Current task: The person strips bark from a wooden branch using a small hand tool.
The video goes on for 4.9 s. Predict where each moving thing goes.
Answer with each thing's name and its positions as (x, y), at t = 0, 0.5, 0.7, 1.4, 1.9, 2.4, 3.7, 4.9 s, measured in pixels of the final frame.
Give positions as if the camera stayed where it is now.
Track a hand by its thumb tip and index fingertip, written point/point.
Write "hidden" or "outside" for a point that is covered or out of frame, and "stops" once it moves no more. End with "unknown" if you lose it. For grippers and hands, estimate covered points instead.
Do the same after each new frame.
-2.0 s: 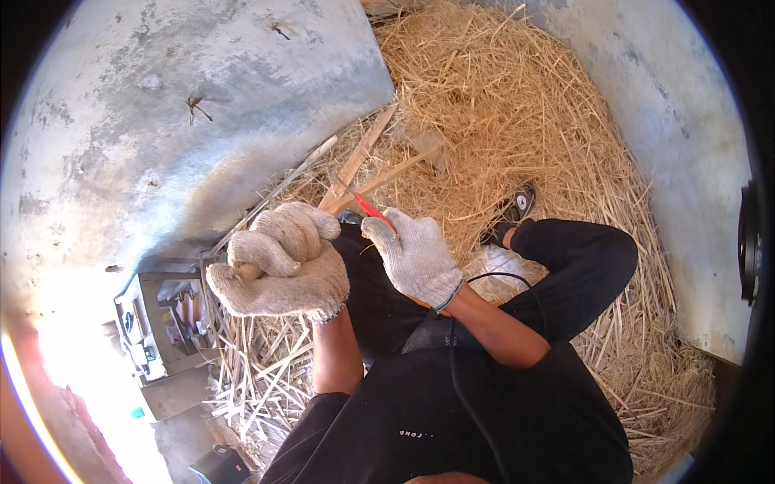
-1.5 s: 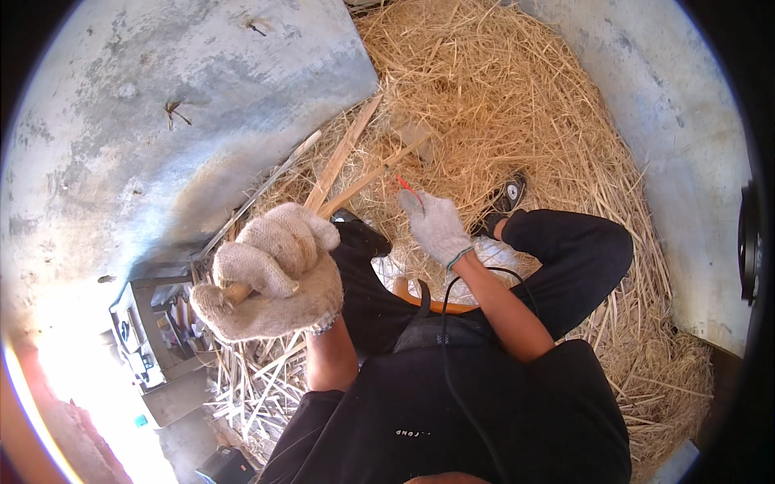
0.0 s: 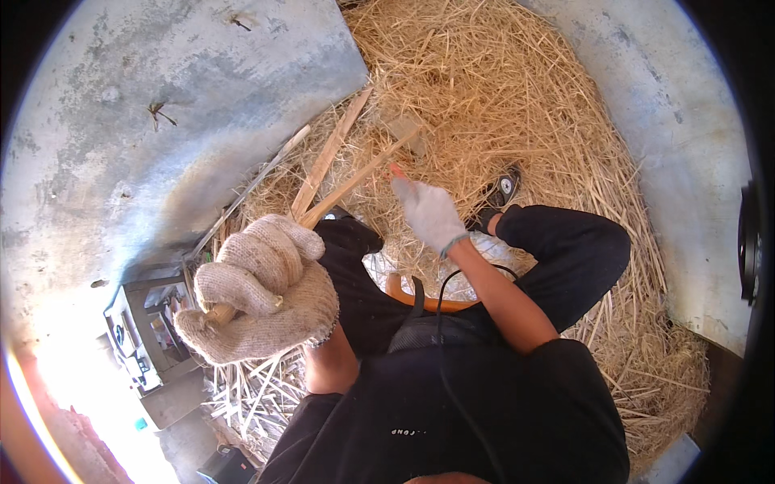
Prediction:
long thin wooden stick: (343, 189) (342, 188) (336, 190) (327, 212) (341, 197) (352, 196) (336, 154) (330, 145)
red utility knife: (400, 175) (378, 193) (374, 200) (384, 189) (392, 167) hidden (408, 157) (437, 156)
left hand: (189, 315)/(271, 320) (177, 304)/(256, 304) (163, 299)/(242, 303) (172, 297)/(245, 296) (178, 293)/(268, 300) (195, 326)/(306, 310) (232, 288)/(254, 296) (160, 250)/(227, 275)
right hand: (391, 187)/(403, 199) (372, 204)/(387, 215) (365, 205)/(383, 215) (376, 195)/(396, 206) (389, 173)/(405, 192) (428, 162)/(438, 174) (410, 161)/(419, 178) (435, 160)/(452, 177)

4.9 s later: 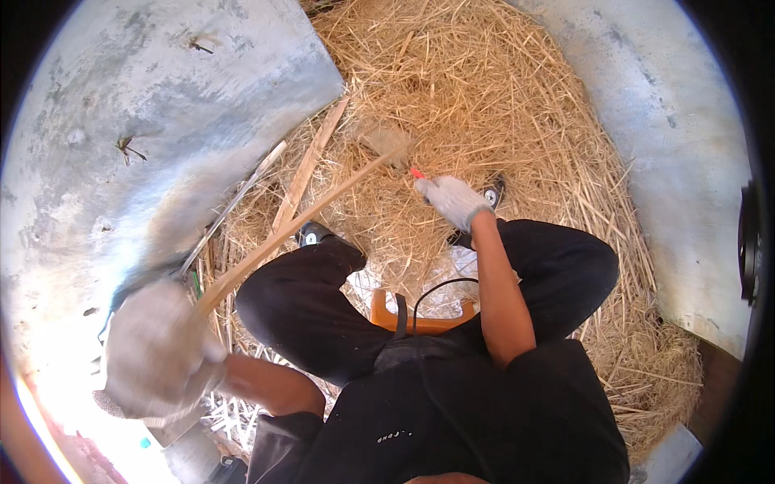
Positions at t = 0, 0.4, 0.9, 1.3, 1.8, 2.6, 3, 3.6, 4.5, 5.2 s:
long thin wooden stick: (291, 227) (292, 263) (297, 288) (287, 285) (291, 281) (284, 278) (266, 302) (292, 307) (294, 291) (297, 268)
red utility knife: (419, 175) (441, 201) (386, 219) (373, 217) (382, 209) (330, 265) (321, 277) (340, 280) (336, 255) (346, 214)
left hand: (145, 372)/(209, 375) (148, 414)/(240, 403) (181, 436)/(265, 416) (160, 416)/(252, 409) (156, 420)/(254, 407) (153, 411)/(234, 408) (149, 407)/(222, 409) (187, 430)/(267, 435) (216, 451)/(276, 430) (213, 441)/(266, 424)
right hand: (417, 182)/(435, 196) (439, 222)/(440, 230) (376, 242)/(384, 240) (366, 242)/(372, 240) (386, 227)/(385, 218) (334, 285)/(337, 277) (314, 310)/(326, 292) (351, 287)/(359, 296) (350, 272)/(351, 254) (345, 239)/(359, 245)

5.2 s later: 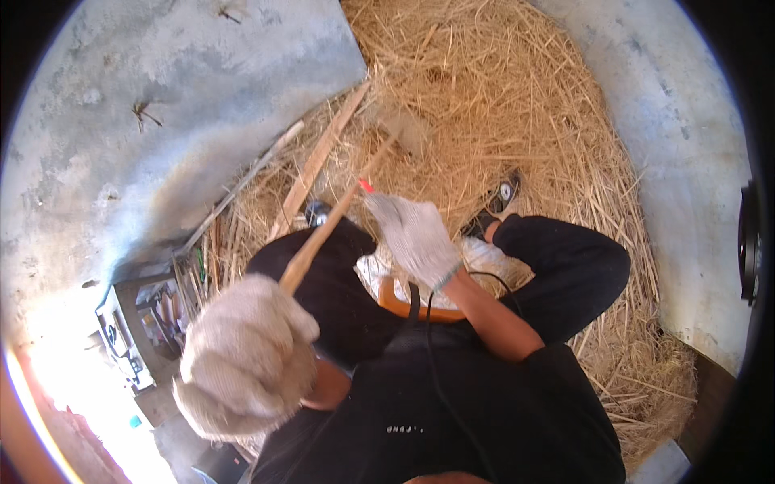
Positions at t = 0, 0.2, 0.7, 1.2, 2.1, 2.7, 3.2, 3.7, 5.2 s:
long thin wooden stick: (329, 224) (321, 232) (325, 230) (319, 230) (306, 241) (309, 224) (321, 224) (311, 219) (309, 236)
red utility knife: (368, 189) (348, 250) (347, 274) (358, 234) (352, 213) (372, 186) (411, 150) (391, 153) (395, 181)
left hand: (214, 418)/(277, 400) (185, 405)/(263, 409) (191, 375)/(250, 386) (187, 400)/(245, 404) (182, 405)/(245, 407) (157, 382)/(213, 384) (185, 335)/(175, 349) (161, 374)/(178, 377) (161, 401)/(247, 403)
right hand: (366, 213)/(378, 222) (355, 252)/(371, 256) (345, 289)/(368, 289) (356, 249)/(372, 257) (360, 222)/(376, 226) (381, 190)/(387, 201) (409, 152)/(422, 173) (400, 149)/(406, 171) (383, 191)/(392, 202)

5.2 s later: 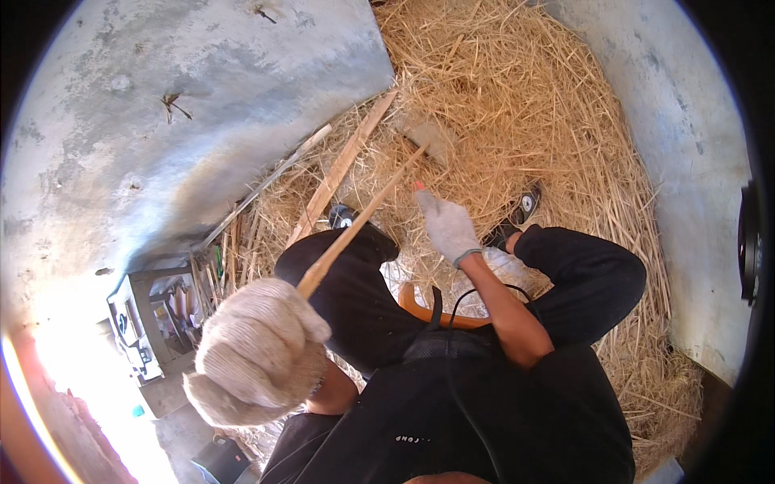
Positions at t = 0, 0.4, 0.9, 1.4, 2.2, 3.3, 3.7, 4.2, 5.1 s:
long thin wooden stick: (351, 231) (353, 239) (328, 237) (333, 259) (357, 256) (354, 253) (346, 248) (349, 237) (350, 235)
red utility knife: (420, 188) (421, 194) (356, 244) (410, 212) (413, 195) (414, 204) (404, 220) (398, 214) (401, 185)
left hand: (188, 390)/(279, 396) (216, 400)/(285, 399) (159, 358)/(248, 383) (177, 369)/(263, 390) (216, 408)/(302, 409) (214, 406)/(299, 408) (208, 407)/(296, 403) (193, 396)/(279, 399) (216, 402)/(264, 396)
right hand: (408, 196)/(416, 208) (413, 207)/(425, 229) (358, 260)/(375, 267) (404, 235)/(409, 230) (409, 209)/(414, 222) (415, 214)/(413, 234) (400, 232)/(412, 237) (401, 226)/(404, 229) (406, 198)/(412, 204)

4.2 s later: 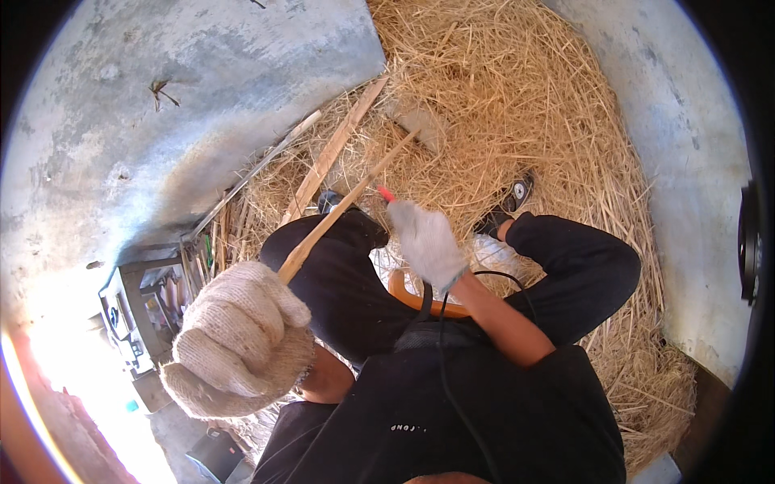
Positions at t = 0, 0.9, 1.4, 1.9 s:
long thin wooden stick: (335, 213) (337, 212) (353, 224) (352, 235)
red utility knife: (389, 197) (393, 169) (388, 183) (381, 202)
left hand: (170, 382)/(260, 386) (195, 388)/(245, 382) (175, 376)/(250, 390) (166, 373)/(257, 391)
right hand: (392, 210)/(396, 213) (397, 182)/(404, 189) (424, 156)/(434, 170) (389, 221)/(397, 218)

